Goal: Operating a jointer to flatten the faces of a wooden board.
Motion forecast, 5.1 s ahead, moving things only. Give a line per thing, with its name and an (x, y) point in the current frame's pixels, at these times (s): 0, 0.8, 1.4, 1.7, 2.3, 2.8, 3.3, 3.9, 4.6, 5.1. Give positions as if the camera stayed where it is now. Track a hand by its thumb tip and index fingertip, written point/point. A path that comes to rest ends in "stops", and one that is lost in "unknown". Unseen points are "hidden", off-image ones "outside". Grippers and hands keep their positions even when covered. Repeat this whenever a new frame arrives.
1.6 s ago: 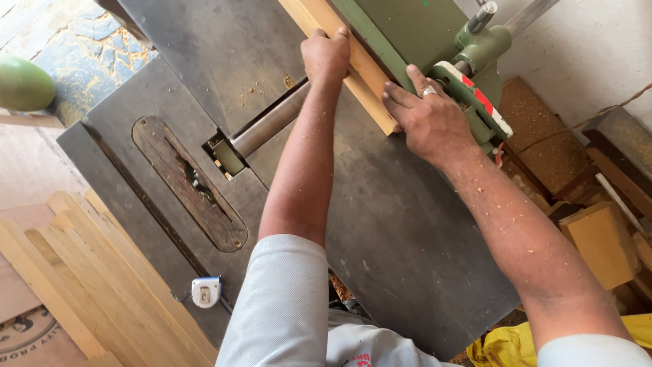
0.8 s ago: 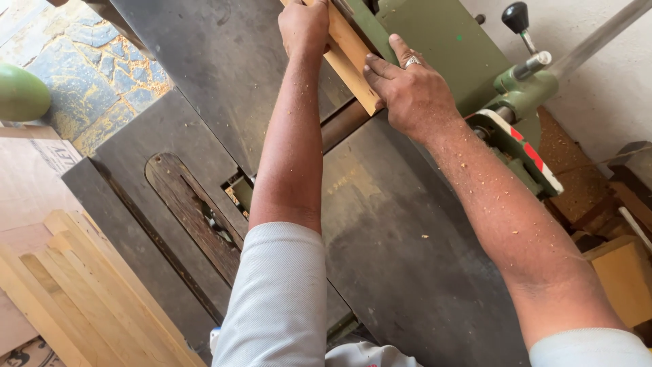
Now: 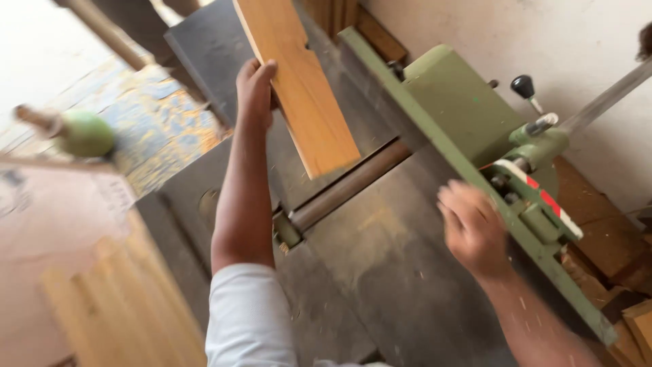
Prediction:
smooth wooden board with a dark knot: (295, 82) outside outside outside (427, 288) (392, 223) (351, 172) (307, 121) (290, 95) outside
left hand: (275, 68)/(278, 67) (440, 360)/(428, 335) (499, 335)/(468, 312) (468, 285)/(445, 273) (421, 215)/(408, 211) (387, 171)/(376, 170) (347, 131)/(343, 137) (296, 87)/(295, 96) (279, 79)/(275, 79) (349, 303)/(361, 292)
right hand: (437, 203)/(438, 195) outside outside outside (476, 340)/(470, 312) (450, 274)/(433, 258) (406, 215)/(391, 198) (354, 160)/(338, 140) (387, 190)/(384, 176) outside

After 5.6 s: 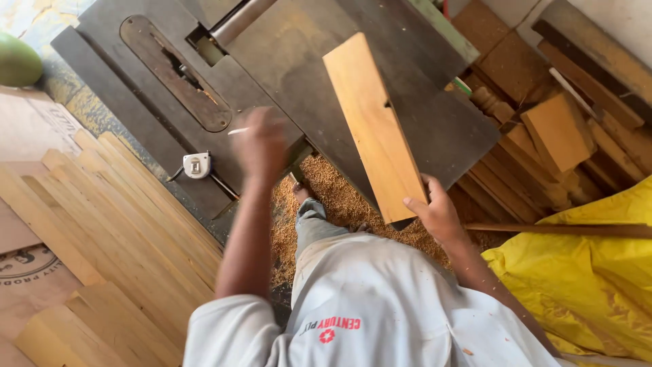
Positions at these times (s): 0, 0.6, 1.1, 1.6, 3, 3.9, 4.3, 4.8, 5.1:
smooth wooden board with a dark knot: (374, 129) (378, 147) (378, 147) (378, 147) (380, 133) (401, 136) (381, 136) (368, 125) (374, 131)
white tape measure: (197, 165) (242, 172) (330, 218) (290, 212) hidden hidden (223, 143) (222, 135) (222, 135)
left hand: (276, 124)/(272, 113) (259, 174)/(248, 170) (350, 224)/(338, 212) (297, 208)/(297, 208) (262, 118)/(252, 118) (263, 150)/(242, 131) (228, 162)/(200, 149) (241, 202)/(216, 181) (233, 202)/(232, 193)
right hand: (407, 199)/(413, 177) (416, 204)/(423, 190) (408, 206)/(409, 195) (420, 182)/(430, 178) (395, 217)/(424, 171) (430, 213)/(446, 170) (437, 195)/(450, 162) (426, 185)/(439, 153) (426, 190)/(439, 153)

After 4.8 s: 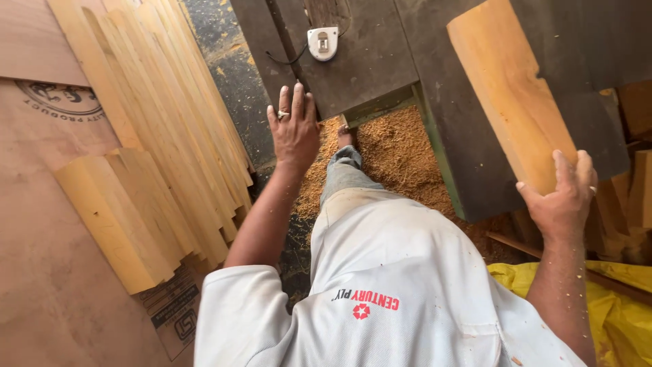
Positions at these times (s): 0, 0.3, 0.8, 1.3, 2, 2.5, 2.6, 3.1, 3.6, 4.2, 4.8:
smooth wooden board with a dark knot: (513, 97) (518, 105) (533, 103) (532, 104) (591, 155) (572, 145) (564, 148) (602, 163) (602, 163) (586, 173) (583, 188)
black and silver pencil: (357, 102) (357, 102) (357, 102) (378, 138) (462, 185) (474, 185) (480, 184) (592, 216) (638, 196) outside outside
left hand: (320, 127)/(307, 94) (317, 123)/(320, 113) (324, 140)/(329, 139) (343, 159)/(353, 160) (400, 168)/(399, 166) (404, 171)/(402, 168) (411, 170)/(408, 167) (477, 173)/(479, 171) (492, 165)/(500, 158) (477, 108)/(473, 97) (471, 123)/(481, 101)
right hand: (520, 188)/(555, 159) (518, 192)/(556, 160) (522, 191)/(561, 159) (515, 196)/(560, 162) (633, 233)/(570, 203) (608, 233)/(596, 206) (578, 231)/(609, 201) (490, 215)/(504, 187) (549, 185)/(533, 176) (636, 254)/(643, 249) (600, 256)/(607, 255)

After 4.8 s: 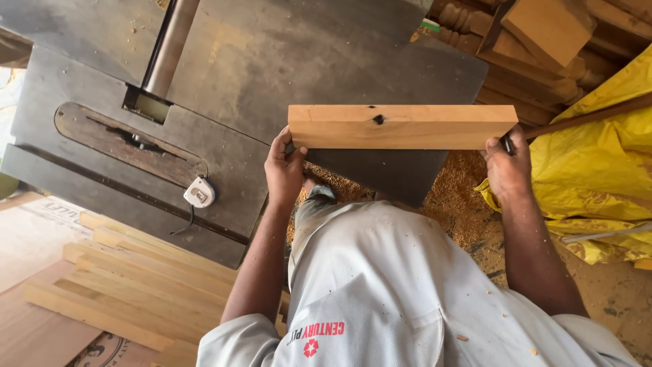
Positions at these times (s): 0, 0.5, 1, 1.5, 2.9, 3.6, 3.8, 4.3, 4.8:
smooth wooden board with a dark knot: (401, 126) (387, 123) (388, 129) (380, 131) (369, 107) (367, 102) (367, 102) (371, 115) (355, 122)
black and silver pencil: (507, 144) (499, 127) (498, 126) (411, 138) (489, 73) (483, 71) (485, 72) (507, 115) (366, 123)
left hand: (303, 148)/(294, 128) (297, 148)/(290, 137) (305, 160)/(293, 150) (299, 162)/(288, 157) (267, 110)/(280, 131) (262, 104)/(276, 128) (262, 105)/(275, 124) (299, 168)/(285, 149) (291, 172)/(273, 166)
right hand: (488, 137)/(493, 131) (483, 118)/(481, 116) (478, 120)/(487, 107) (408, 136)/(399, 133) (470, 74)/(473, 51) (465, 69)/(468, 49) (467, 69)/(470, 49) (492, 102)/(494, 85) (357, 125)/(350, 128)

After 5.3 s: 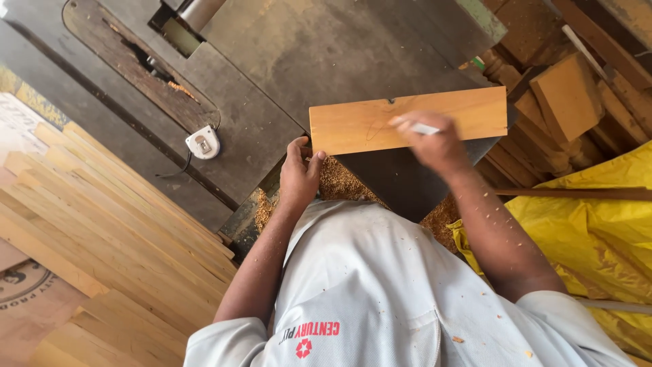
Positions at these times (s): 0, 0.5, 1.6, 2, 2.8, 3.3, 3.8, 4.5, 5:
smooth wooden board with a dark knot: (409, 121) (409, 114) (405, 98) (383, 144) (183, 297) (112, 365) (85, 343) outside outside
black and silver pencil: (421, 127) (541, 112) (511, 101) (475, 117) (267, 258) (188, 315) (153, 321) (164, 253) (172, 201)
left hand: (322, 151)/(303, 139) (317, 141)/(301, 128) (300, 122)/(306, 131) (301, 168)/(287, 164) (207, 293)/(212, 268) (158, 353)/(171, 333) outside/(158, 366) (169, 319)/(173, 310) (170, 196)/(173, 200)
right hand: (398, 130)/(393, 128) (526, 101)/(522, 97) (496, 85)/(492, 82) (449, 157)/(464, 101) (268, 288)/(257, 249) (184, 333)/(184, 319) (147, 332)/(153, 321) (174, 327)/(180, 320) (220, 233)/(226, 223)

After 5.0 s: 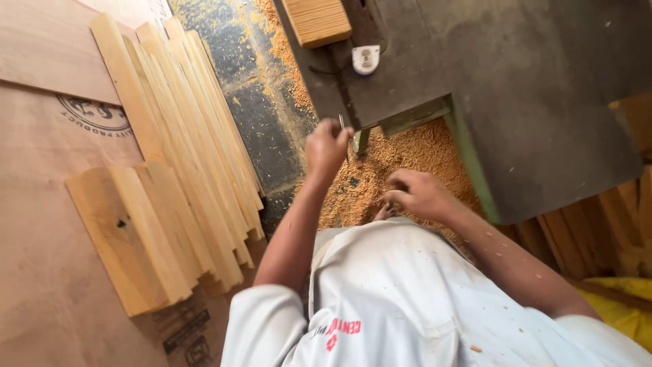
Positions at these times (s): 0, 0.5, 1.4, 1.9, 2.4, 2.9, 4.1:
rough-sawn ridged wooden board: (316, 18) (316, 18) (316, 18) outside (467, 10) (585, 185) outside
left hand: (349, 131)/(342, 136) (351, 105)/(335, 109) (369, 162)/(341, 115) (368, 161)/(346, 116) (419, 66)/(411, 52) (546, 186)/(527, 177) outside
right hand: (386, 197)/(390, 191) (463, 163)/(486, 138) (349, 92)/(354, 60) (308, 43)/outside (555, 113)/(497, 94) (574, 294)/(569, 275) (556, 73)/(572, 47)

